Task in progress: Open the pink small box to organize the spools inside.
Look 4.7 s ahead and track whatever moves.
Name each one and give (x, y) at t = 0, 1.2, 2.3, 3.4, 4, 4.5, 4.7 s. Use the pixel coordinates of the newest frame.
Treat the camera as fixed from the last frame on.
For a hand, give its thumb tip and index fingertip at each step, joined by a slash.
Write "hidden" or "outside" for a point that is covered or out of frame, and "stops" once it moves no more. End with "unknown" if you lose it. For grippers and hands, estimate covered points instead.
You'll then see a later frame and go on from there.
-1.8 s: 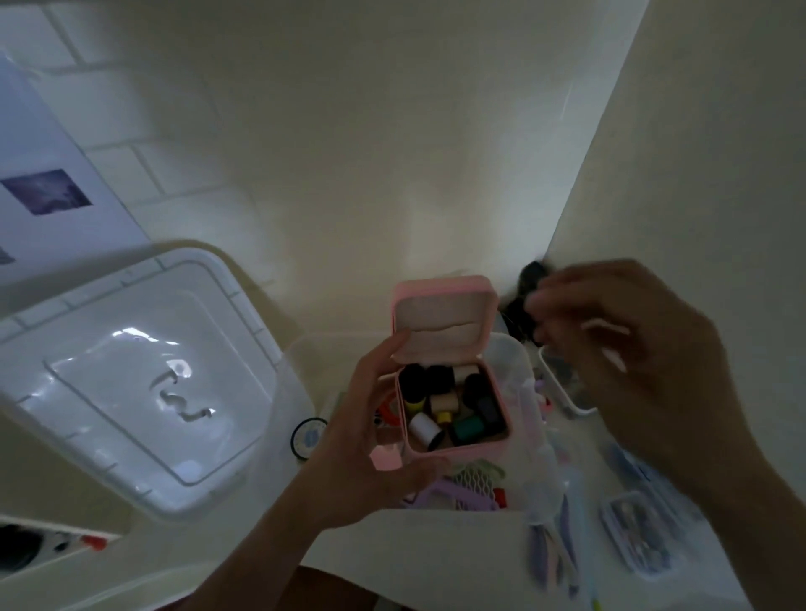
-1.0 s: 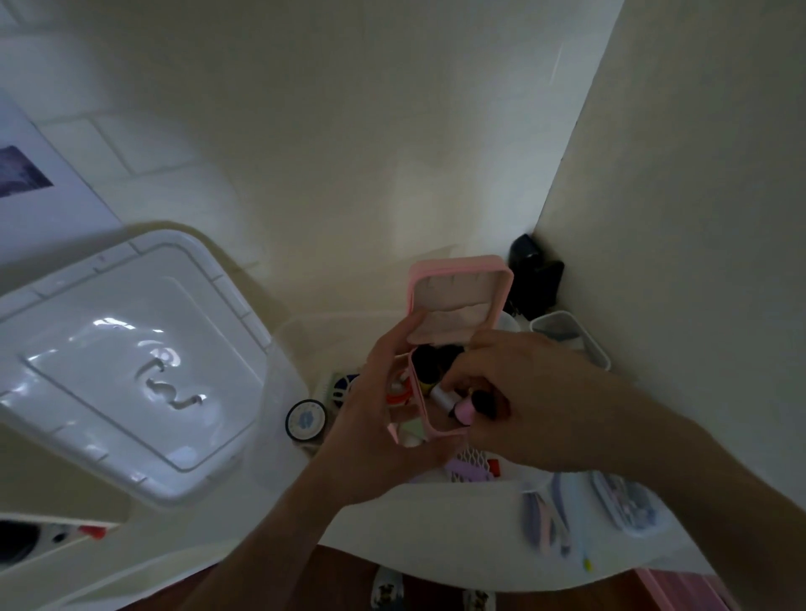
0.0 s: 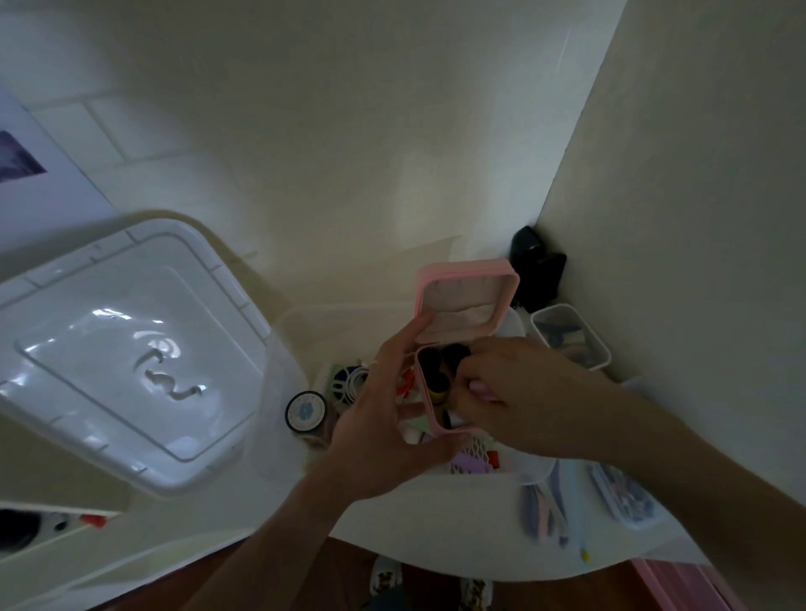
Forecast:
pink thread spool: (479, 388) (481, 383) (454, 397) hidden (485, 393) (482, 349) (454, 369)
white thread spool: (456, 413) (439, 403) (435, 415) (435, 413) (440, 407) stops
left hand: (461, 433)/(421, 320) (451, 417)/(405, 318) (452, 440)/(407, 329) (449, 428)/(405, 324) (457, 421)/(407, 321) (450, 423)/(407, 323) (451, 423)/(409, 323)
right hand: (450, 389)/(477, 401) (438, 393)/(454, 402) (450, 404)/(439, 390) (499, 380)/(504, 403) (453, 402)/(465, 388) (469, 367)/(465, 342) (446, 374)/(447, 353)

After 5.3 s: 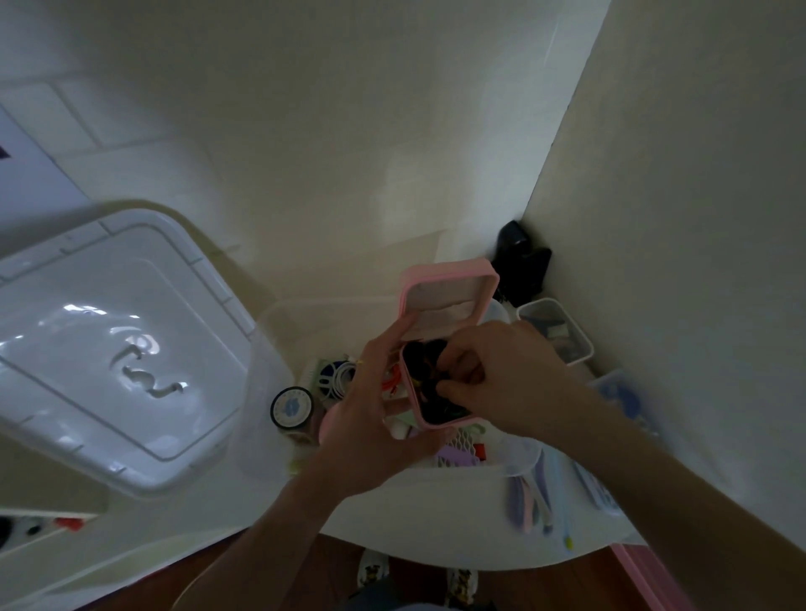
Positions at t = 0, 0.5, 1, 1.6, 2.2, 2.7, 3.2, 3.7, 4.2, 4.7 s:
pink thread spool: (431, 388) (435, 388) (431, 389) (428, 395) (429, 402) (422, 402) (421, 398) (427, 395) (422, 390) (428, 391)
beige thread spool: (457, 367) (462, 368) (447, 371) (444, 379) (446, 387) (438, 387) (438, 383) (445, 380) (440, 377) (446, 378)
cream thread spool: hidden hidden hidden hidden hidden (460, 359) (452, 355) (455, 351) (447, 346) (454, 346)
left hand: (444, 424)/(405, 322) (448, 429)/(409, 318) (441, 426)/(404, 320) (442, 432)/(403, 322) (447, 438)/(407, 326) (442, 442)/(402, 330) (441, 437)/(403, 325) (449, 433)/(408, 324) stops
right hand: (442, 382)/(437, 367) (462, 377)/(455, 360) (453, 379)/(454, 366) (455, 373)/(439, 352) (454, 349)/(467, 359) (490, 346)/(481, 332) (469, 353)/(463, 352) (459, 351)/(469, 343) (501, 331)/(494, 325) (490, 399)/(487, 376)

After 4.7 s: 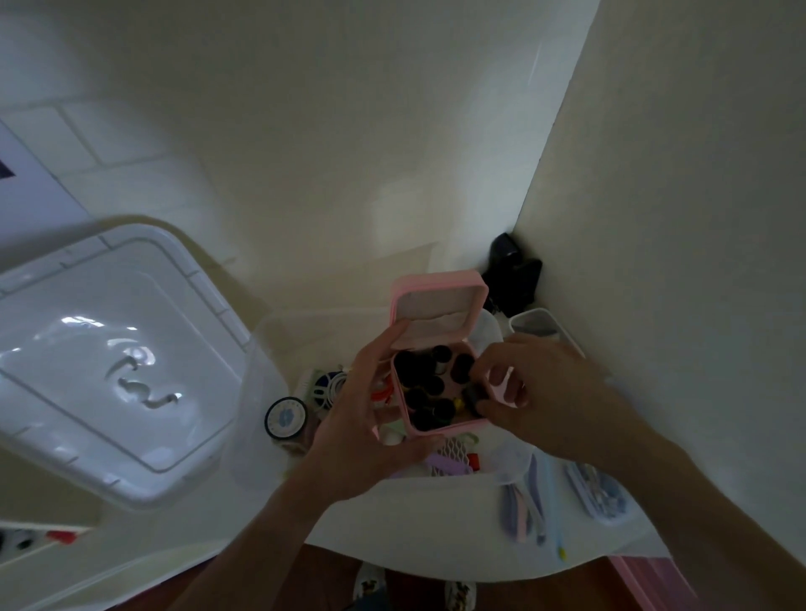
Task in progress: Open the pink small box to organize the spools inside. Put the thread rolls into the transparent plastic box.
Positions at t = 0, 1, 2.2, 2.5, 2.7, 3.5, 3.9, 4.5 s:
small pink zippered box: (440, 354) (443, 364) (428, 378) (416, 357) (445, 351) (438, 414) (440, 533) (430, 521)
dark thread spool: (475, 398) (447, 371) hidden hidden hidden hidden hidden hidden
left hand: (436, 436)/(401, 331) (428, 436)/(390, 346) (430, 380)/(424, 343) (421, 356)/(408, 326) (441, 345)/(423, 323) (452, 427)/(405, 396) (440, 552)/(414, 491) (415, 522)/(395, 502)
right hand: (475, 405)/(472, 382) (496, 304)/(476, 286) (479, 353)/(471, 339) (480, 387)/(485, 380) (440, 419)/(450, 413) (449, 495)/(463, 503) (474, 546)/(475, 534) (445, 528)/(459, 518)

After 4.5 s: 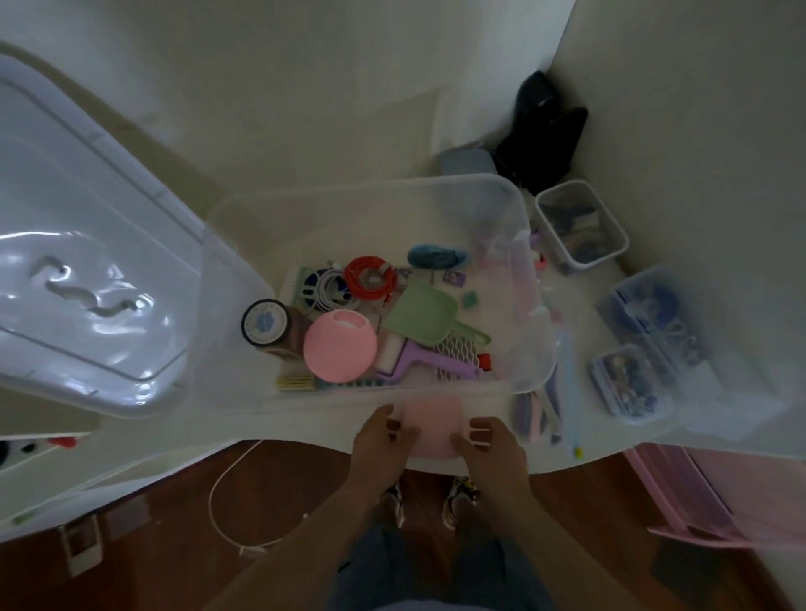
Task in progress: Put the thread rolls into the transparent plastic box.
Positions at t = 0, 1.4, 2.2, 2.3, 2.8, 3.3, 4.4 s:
coiled red cable: (369, 277) (371, 267) (426, 238) (447, 233) (593, 304) (674, 375) (627, 349)
coiled grey cable: (330, 289) (338, 286) (388, 237) (412, 227) (586, 316) (669, 372) (633, 348)
long clear lidded plastic case: (669, 338) (669, 338) (669, 338) (669, 338) (669, 338) (669, 338) (657, 350)
left hand: (418, 428)/(397, 407) (324, 285)/(317, 279) (386, 224)/(402, 217) (407, 209)/(429, 204) (596, 281)/(601, 267) (680, 337)/(678, 339) (647, 303)/(649, 323)
right hand: (451, 435)/(467, 424) (380, 260)/(387, 253) (429, 222)/(426, 215) (448, 217)/(447, 210) (612, 292)/(618, 268) (769, 366)/(750, 361) (714, 419)/(727, 401)

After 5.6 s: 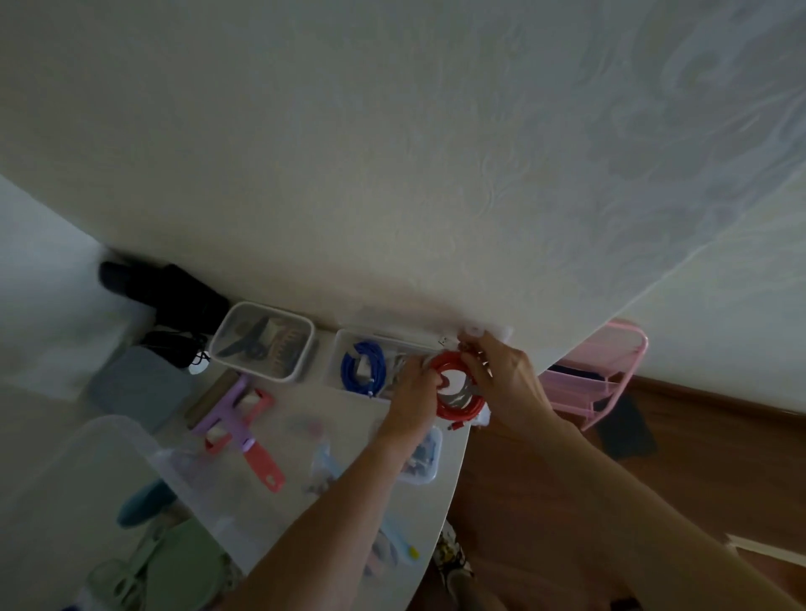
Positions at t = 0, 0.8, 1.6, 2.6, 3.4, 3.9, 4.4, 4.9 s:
coiled blue cable: outside outside outside outside outside outside (382, 459) (392, 379)
long clear lidded plastic case: (405, 368) (408, 373) (409, 371) (445, 327) (445, 327) (445, 327) (424, 351) (424, 362)
left hand: (440, 367)/(447, 365) (430, 362)/(416, 340) (454, 409)/(425, 349) outside outside outside (334, 367)/(330, 383) (316, 294)/(328, 302)
right hand: (462, 354)/(463, 339) (460, 400)/(468, 377) (474, 396)/(472, 364) outside outside/(48, 601) outside (402, 454)/(401, 456) (410, 374)/(411, 375)

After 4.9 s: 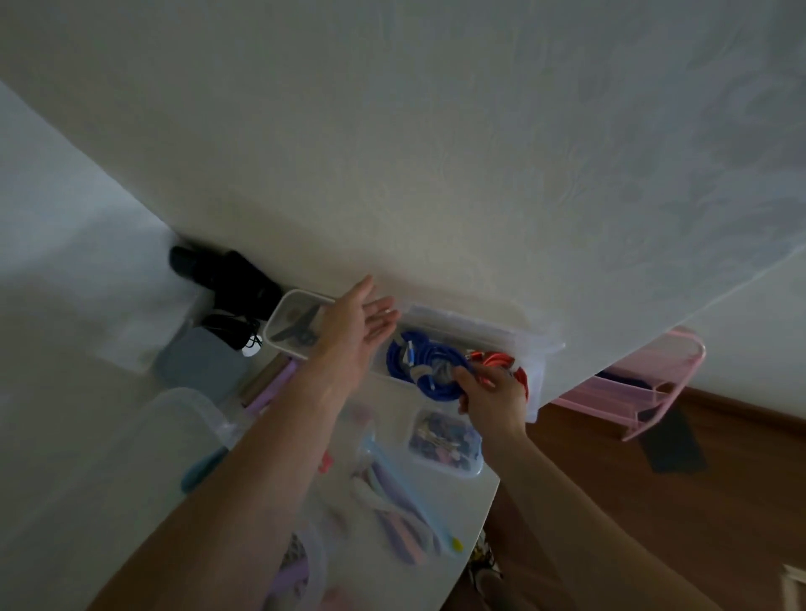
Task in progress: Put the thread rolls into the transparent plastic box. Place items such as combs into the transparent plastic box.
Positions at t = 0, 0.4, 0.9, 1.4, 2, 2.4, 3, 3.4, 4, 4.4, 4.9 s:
coiled blue cable: (441, 372) (434, 357) (423, 352) (415, 365) (438, 360) stops
left hand: (375, 284)/(383, 292) (393, 309)/(379, 293) (392, 309)/(372, 303) (379, 322)/(370, 324) (398, 378)/(391, 373) (398, 376)/(397, 378) (400, 381)/(395, 385) (393, 376)/(370, 372) (393, 386)/(398, 376) (383, 387)/(399, 347) (99, 590)/(98, 556)
right hand: (461, 368)/(461, 369) (442, 370)/(451, 345) (424, 387)/(413, 352) (428, 380)/(415, 349) (506, 405)/(506, 416) (505, 408)/(509, 419) (506, 412)/(508, 421) (510, 403)/(543, 417) (514, 407)/(507, 380) (504, 429)/(504, 393) (147, 563)/(150, 539)

